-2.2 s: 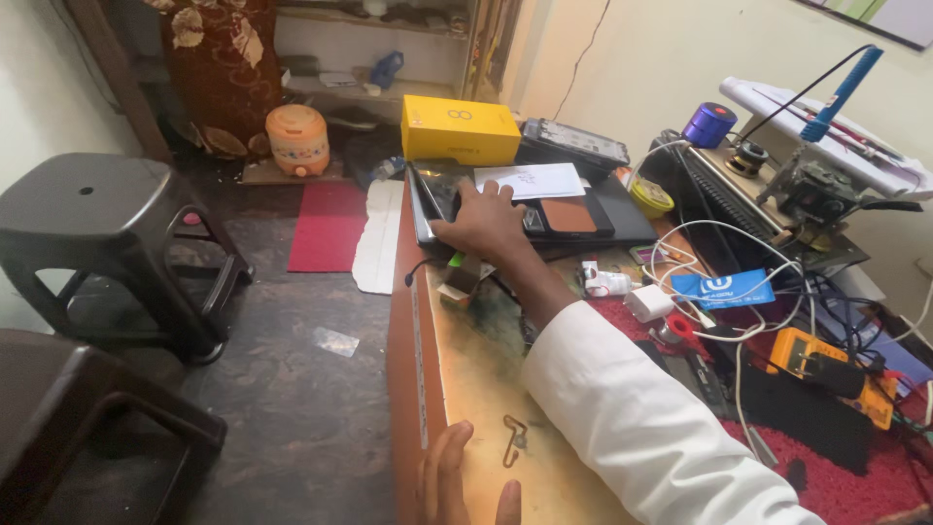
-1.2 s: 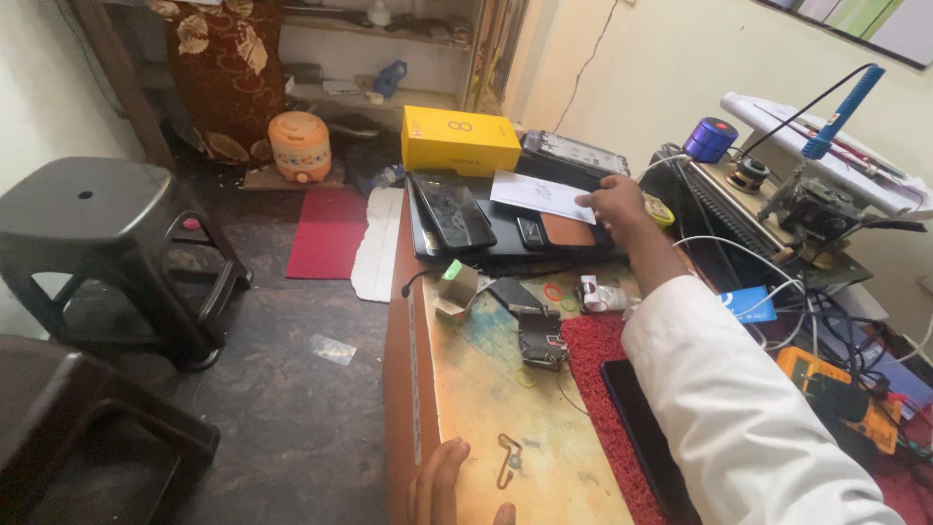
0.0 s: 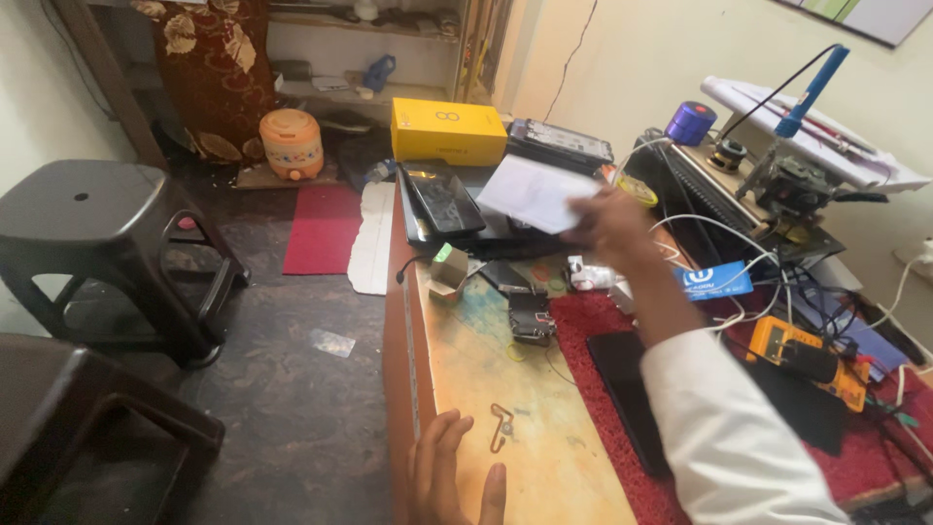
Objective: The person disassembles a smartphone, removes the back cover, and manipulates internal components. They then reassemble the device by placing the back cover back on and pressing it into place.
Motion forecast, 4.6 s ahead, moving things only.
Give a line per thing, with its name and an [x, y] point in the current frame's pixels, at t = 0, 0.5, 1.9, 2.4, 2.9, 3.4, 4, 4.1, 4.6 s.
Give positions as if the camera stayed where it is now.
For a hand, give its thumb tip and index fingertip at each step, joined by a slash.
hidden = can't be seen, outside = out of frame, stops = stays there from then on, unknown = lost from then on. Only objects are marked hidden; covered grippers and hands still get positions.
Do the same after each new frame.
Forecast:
white paper sleeve: [539, 195] [673, 503] outside [603, 524] [589, 522] outside outside stops
blue gradient phone back cover: hidden hidden [725, 453] outside [618, 515] outside outside outside outside
left hand: [495, 468]/[463, 425] outside/[595, 486] outside outside/[520, 477] outside/[526, 503] outside/[525, 497] outside/[480, 498] outside/[479, 499] outside/[498, 505]
right hand: [574, 197]/[579, 196] [692, 427]/[661, 399] [751, 418]/[747, 423] [705, 497]/[681, 474] [585, 437]/[588, 404] [579, 447]/[584, 413] [647, 486]/[653, 447] [731, 461]/[743, 429] [623, 442]/[677, 388]

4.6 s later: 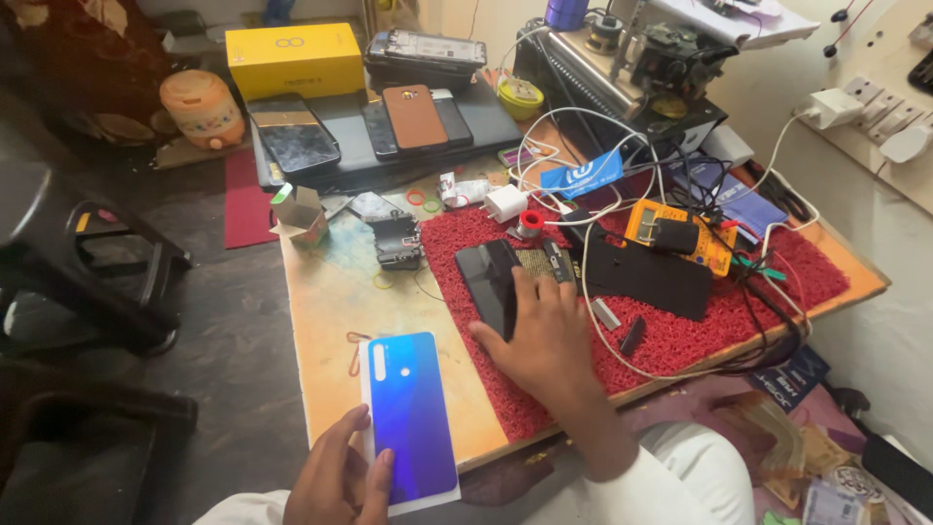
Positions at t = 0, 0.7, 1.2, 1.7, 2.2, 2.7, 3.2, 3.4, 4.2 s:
smartphone with exposed internals: [496, 292] [548, 365] [457, 440] [434, 464] [381, 490] [508, 399] [526, 346] [506, 334] [506, 334]
small black speaker module: [557, 260] [557, 260] [557, 260] [557, 260] [557, 260] [557, 260] [557, 260] [542, 260] [555, 368]
left hand: [387, 455]/[360, 410] [400, 422]/[380, 386] [445, 407]/[441, 363] [414, 435]/[413, 384] [308, 462]/[383, 410] [479, 353]/[513, 340] [534, 415]/[449, 350] [525, 408]/[443, 341] [547, 387]/[511, 329]
right hand: [475, 328]/[526, 266] [607, 335]/[523, 323] [527, 406]/[467, 416] outside/[454, 414] [510, 472]/[501, 419] [574, 435]/[541, 402] [592, 336]/[600, 302] [542, 273]/[559, 255] [576, 388]/[573, 374]

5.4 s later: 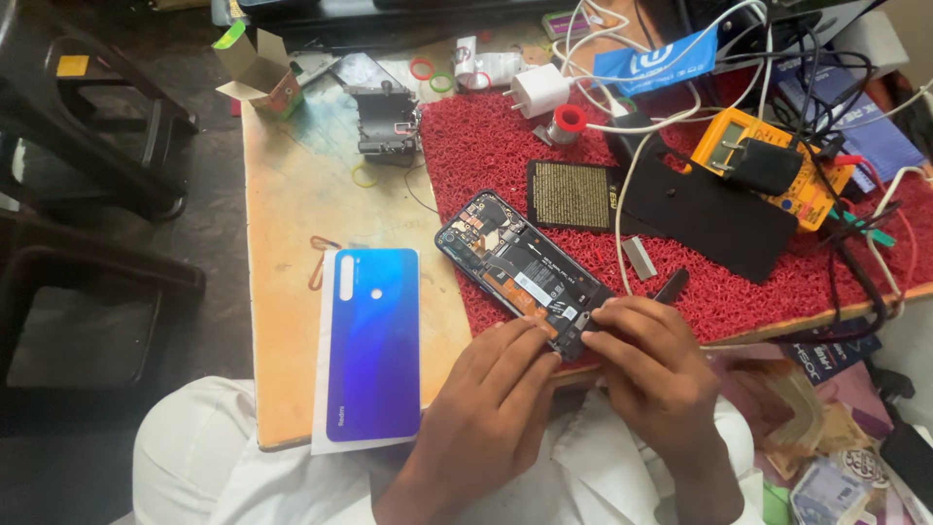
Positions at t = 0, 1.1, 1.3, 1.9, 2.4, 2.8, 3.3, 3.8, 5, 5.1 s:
small black speaker module: [580, 324] [582, 319] [581, 316] hidden hidden hidden [592, 309] stops
flat black phone back panel: [710, 216] [710, 216] [710, 216] [710, 216] [710, 216] [710, 216] [666, 210] [674, 187] [730, 217] [730, 217]
left hand: [547, 388]/[547, 352] [551, 386]/[557, 338] [550, 388]/[564, 342] [551, 382]/[563, 343] [556, 395]/[587, 353] [553, 400]/[587, 353] [559, 404]/[574, 363] [548, 403]/[574, 359] [557, 401]/[588, 350] [552, 404]/[585, 350]
right hand: [602, 350]/[591, 331] [571, 360]/[592, 324] [571, 363]/[591, 326] [560, 361]/[575, 320] [571, 366]/[578, 326] [580, 369]/[580, 324] [612, 238]/[621, 181] [683, 219]/[681, 177] [646, 438]/[639, 407] [641, 450]/[643, 426]

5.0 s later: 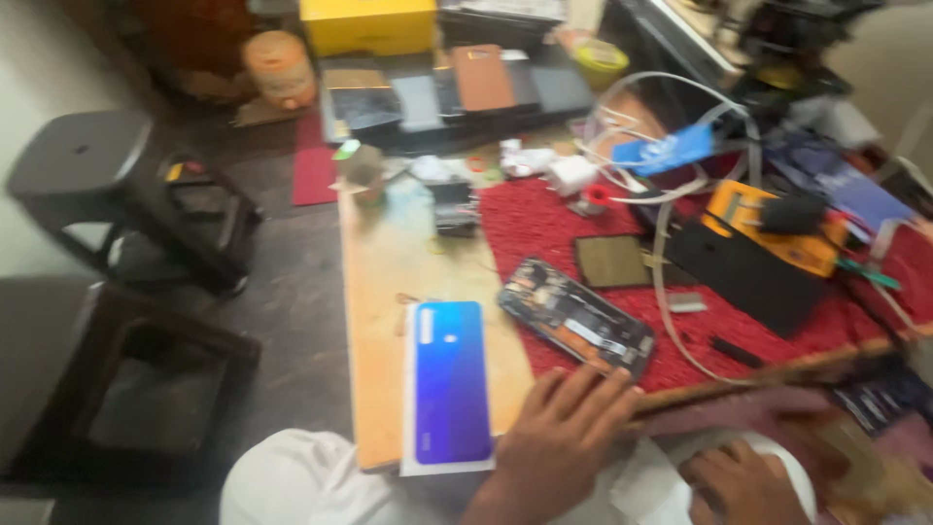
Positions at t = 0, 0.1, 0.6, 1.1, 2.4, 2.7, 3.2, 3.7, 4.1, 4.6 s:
black and silver motherboard cover: hidden hidden hidden hidden [573, 240] [580, 258] [590, 265] [507, 382] [417, 426] [511, 300]
curved black plastic part: [455, 209] [455, 209] [461, 204] [468, 199] [448, 219] [456, 222] [468, 228] [444, 223] stops
left hand: [603, 437]/[629, 388] [599, 440]/[625, 389] [514, 295]/[526, 203] [467, 231]/[469, 151] [446, 237]/[422, 173] [475, 223]/[438, 159] [479, 258]/[448, 177] [474, 369]/[488, 321] [402, 427]/[392, 368] [475, 325]/[460, 277]
right hand: [693, 498]/[683, 465] [689, 507]/[688, 482] [689, 503]/[687, 479] [708, 424]/[691, 391] [594, 246]/[589, 229] [591, 280]/[588, 249] [599, 291]/[594, 254] [528, 373]/[524, 364] [454, 474]/[462, 395] [504, 344]/[539, 265]

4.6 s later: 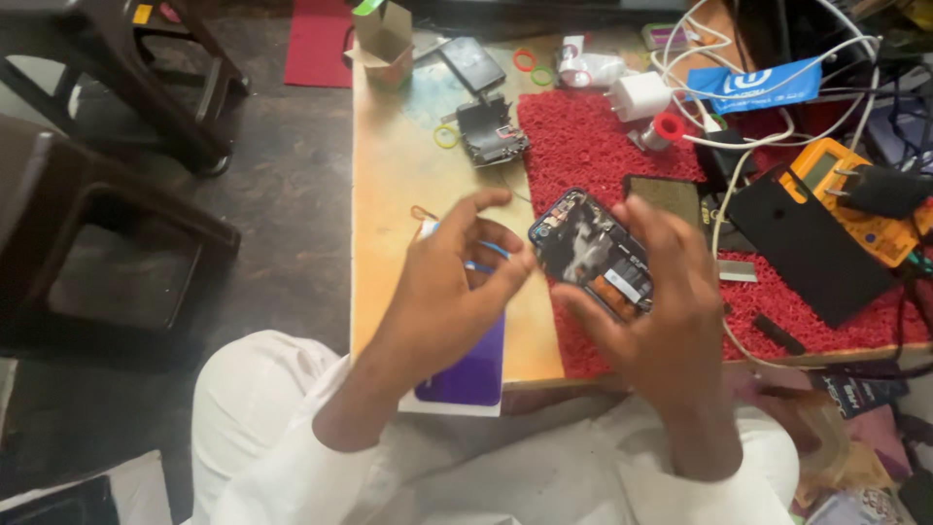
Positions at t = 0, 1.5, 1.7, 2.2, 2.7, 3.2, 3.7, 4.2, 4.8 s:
black and silver motherboard cover: [574, 244] [570, 230] [571, 231] [573, 233] [578, 219] [577, 222] [579, 225] [581, 218] [576, 241]
left hand: [526, 267]/[511, 204] [548, 272]/[559, 207] [546, 271]/[555, 206] [544, 271]/[557, 206] [513, 264]/[560, 168] [526, 263]/[558, 186] [568, 281]/[589, 226] [571, 278]/[592, 221] [550, 298]/[580, 227]
right hand: [556, 295]/[628, 205] [603, 260]/[589, 238] [591, 257]/[601, 223] [557, 281]/[589, 223] [560, 282]/[572, 232] [584, 277]/[608, 212] [594, 295]/[602, 254] [579, 303]/[594, 253] [574, 319]/[590, 264]

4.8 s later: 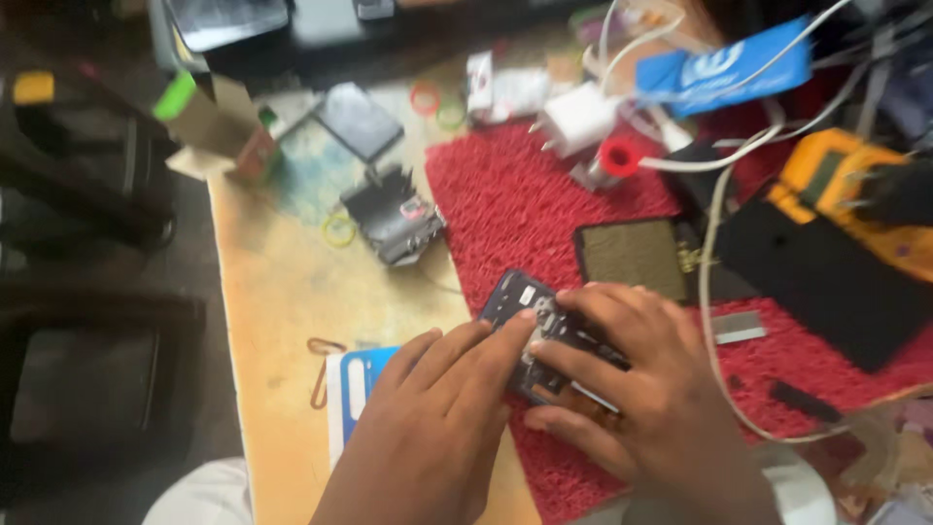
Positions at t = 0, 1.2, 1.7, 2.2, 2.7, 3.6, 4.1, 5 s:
white paper sleeve: hidden [374, 431] [446, 424] [509, 387] [498, 395] [369, 388] [575, 231] [676, 281]
blue gradient phone back cover: [364, 379] [436, 407] [485, 345] [500, 317] [511, 295] [398, 279] [493, 252] [658, 204]
smartphone with exposed internals: [561, 350] [598, 356] stops
fingerprint sensor with orange flex cable: [321, 369] [321, 369] [321, 369] [321, 369] [363, 322] [211, 372] [232, 441] [495, 382]
left hand: [501, 408]/[521, 314] [298, 350]/[284, 281] [340, 342]/[321, 273] [331, 334]/[309, 237] [349, 303]/[361, 241] [185, 364]/[143, 266] [202, 444]/[170, 351] [469, 362]/[468, 268]
right hand: [541, 418]/[550, 342] outside/[410, 483] [512, 481]/[532, 428] [571, 457]/[597, 379] [574, 450]/[577, 397] [466, 407]/[469, 339] [679, 180]/[690, 160] [763, 285]/[714, 234]

